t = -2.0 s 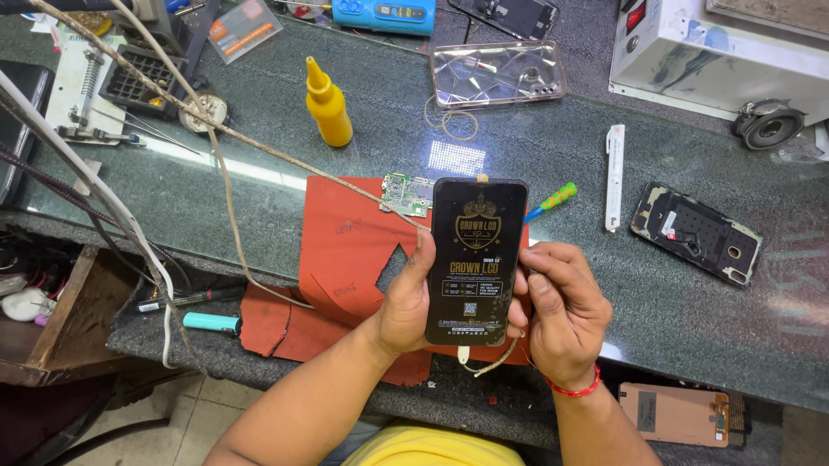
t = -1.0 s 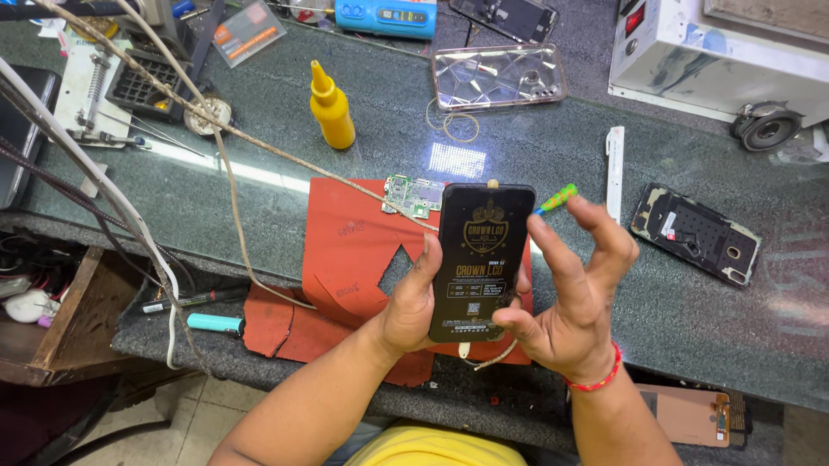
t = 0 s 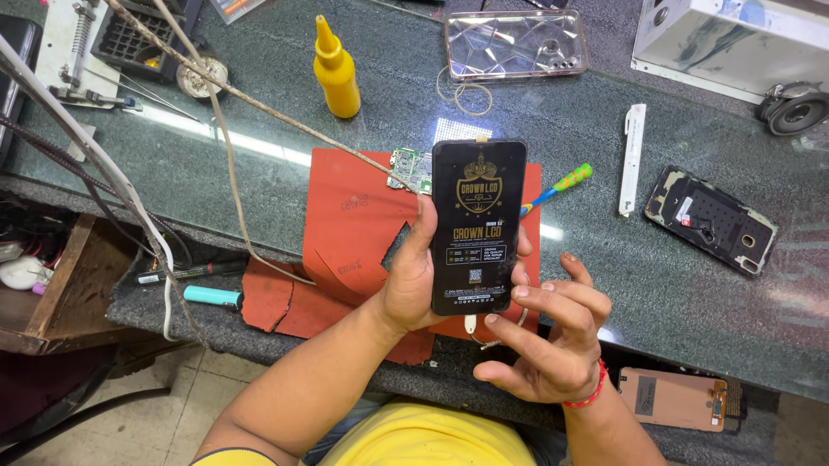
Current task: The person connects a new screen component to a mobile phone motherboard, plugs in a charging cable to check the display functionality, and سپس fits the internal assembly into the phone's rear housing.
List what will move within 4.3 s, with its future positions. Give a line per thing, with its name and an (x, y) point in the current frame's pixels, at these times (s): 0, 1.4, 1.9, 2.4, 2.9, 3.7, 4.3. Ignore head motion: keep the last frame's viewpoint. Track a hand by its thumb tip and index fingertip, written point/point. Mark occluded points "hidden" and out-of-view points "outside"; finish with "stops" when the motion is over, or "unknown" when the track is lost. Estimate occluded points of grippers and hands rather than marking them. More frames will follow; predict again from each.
black phone with Crown LCD screen: (477, 228) (484, 235) (455, 227) (422, 211) (433, 213) (426, 214) (418, 212)
white braided charging cable: (470, 324) (476, 330) (479, 315) (475, 340) (485, 303) (482, 295) (478, 297)
left hand: (413, 194)/(508, 221) (419, 205)/(518, 218) (385, 211)/(507, 218) (349, 202)/(476, 201) (358, 193)/(476, 191) (360, 209)/(472, 194) (350, 205)/(459, 187)
right hand: (468, 378)/(488, 324) (460, 373)/(486, 315) (463, 320)/(486, 320) (467, 332)/(476, 330) (486, 313)/(496, 315) stops

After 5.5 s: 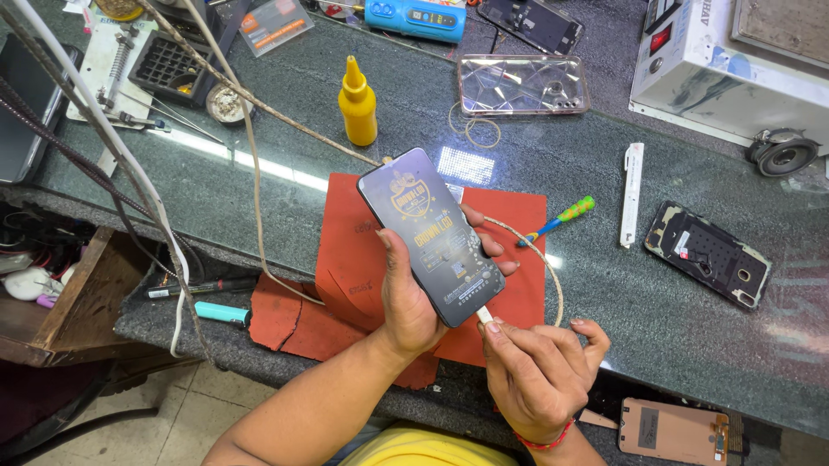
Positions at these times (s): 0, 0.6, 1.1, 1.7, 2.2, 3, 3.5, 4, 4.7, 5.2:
black phone with Crown LCD screen: (431, 237) (462, 249) (484, 268) (492, 275) (494, 275) (497, 265) (492, 264) (497, 262) (459, 233) (462, 248)
white braided charging cable: (484, 315) (480, 344) (484, 358) (491, 358) (491, 359) (496, 345) (489, 343) (492, 338) (490, 326) (486, 336)
left hand: (370, 233)/(474, 216) (418, 230)/(506, 226) (489, 259)/(499, 232) (495, 266)/(507, 233) (498, 270)/(509, 237) (449, 236)/(505, 205) (448, 234)/(499, 216) (452, 232)/(502, 214) (396, 205)/(454, 181) (404, 216)/(462, 202)
right hand: (485, 327)/(490, 325) (512, 317)/(521, 288) (521, 307)/(535, 277) (527, 305)/(538, 277) (535, 300)/(540, 273) (544, 285)/(542, 263) (534, 281)/(537, 258) (539, 282)/(543, 257) (518, 315)/(543, 291) (501, 313)/(522, 279)

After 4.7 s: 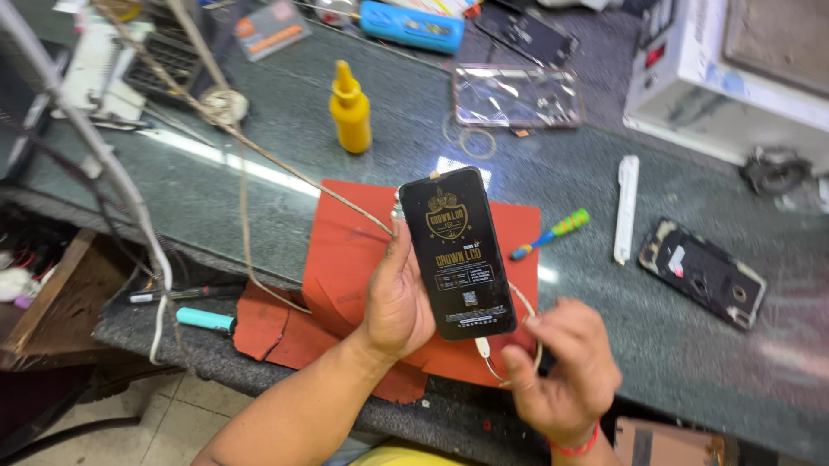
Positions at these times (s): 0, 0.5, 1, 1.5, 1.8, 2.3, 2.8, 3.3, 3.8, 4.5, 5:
black phone with Crown LCD screen: (457, 252) (459, 267) (457, 273) (422, 258) (422, 260) (421, 260) (414, 254) (454, 266) (463, 265) (468, 266) (458, 259)
white braided charging cable: (483, 347) (479, 357) (485, 371) (469, 329) (463, 336) (462, 334) (465, 334) (507, 360) (530, 344) (520, 345) (516, 332)
left hand: (397, 221)/(455, 201) (404, 233)/(462, 223) (427, 249)/(500, 255) (369, 239)/(466, 226) (338, 239)/(469, 237) (342, 237)/(469, 237) (334, 229)/(461, 225) (387, 221)/(479, 227) (397, 227)/(486, 236) (404, 226)/(494, 239) (402, 222)/(482, 222)
right hand: (512, 338)/(537, 315) (494, 335)/(516, 302) (503, 327)/(518, 296) (467, 334)/(477, 326) (462, 339)/(470, 335) (462, 338)/(466, 337) (468, 338)/(468, 336) (504, 365)/(527, 363) (521, 357)/(545, 358) (511, 360)/(534, 364) (515, 349)/(528, 353)

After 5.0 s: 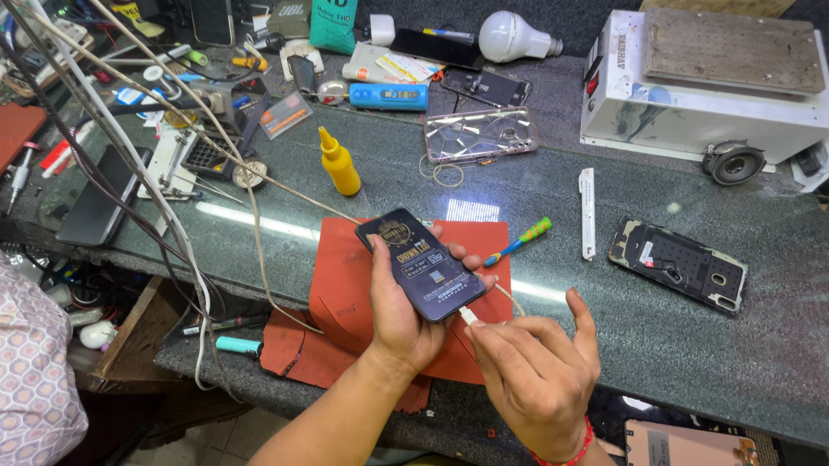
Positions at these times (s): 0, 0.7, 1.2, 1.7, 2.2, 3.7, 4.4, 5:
black phone with Crown LCD screen: (421, 264) (419, 259) (416, 274) (457, 284) (464, 288) stops
white braided charging cable: (468, 316) (465, 318) (461, 354) (469, 362) stops
left hand: (367, 238)/(438, 231) (365, 238)/(439, 218) (353, 262)/(460, 235) (451, 278)/(476, 263) (464, 287)/(483, 264) (440, 264)/(472, 242) (422, 255)/(475, 247) (418, 260)/(479, 252)
right hand: (471, 333)/(478, 332) (465, 330)/(472, 324) (491, 321)/(493, 314) (489, 328)/(493, 301) (506, 322)/(512, 287) (496, 323)/(505, 277) (489, 325)/(504, 277) (488, 331)/(503, 279)

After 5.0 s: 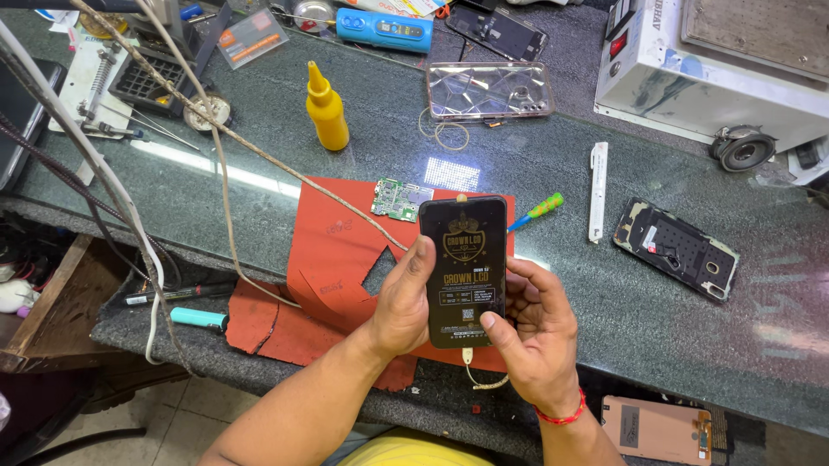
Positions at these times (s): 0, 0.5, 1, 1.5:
black phone with Crown LCD screen: (464, 272) (447, 270) (400, 251) (404, 253)
white braided charging cable: (468, 356) (470, 365) (457, 321) (506, 349)
left hand: (418, 236)/(484, 229) (416, 245)/(488, 232) (355, 228)/(428, 198) (354, 227)/(443, 202)
right hand: (487, 314)/(507, 260) (488, 309)/(506, 261) (453, 330)/(463, 321) (476, 348)/(501, 317)

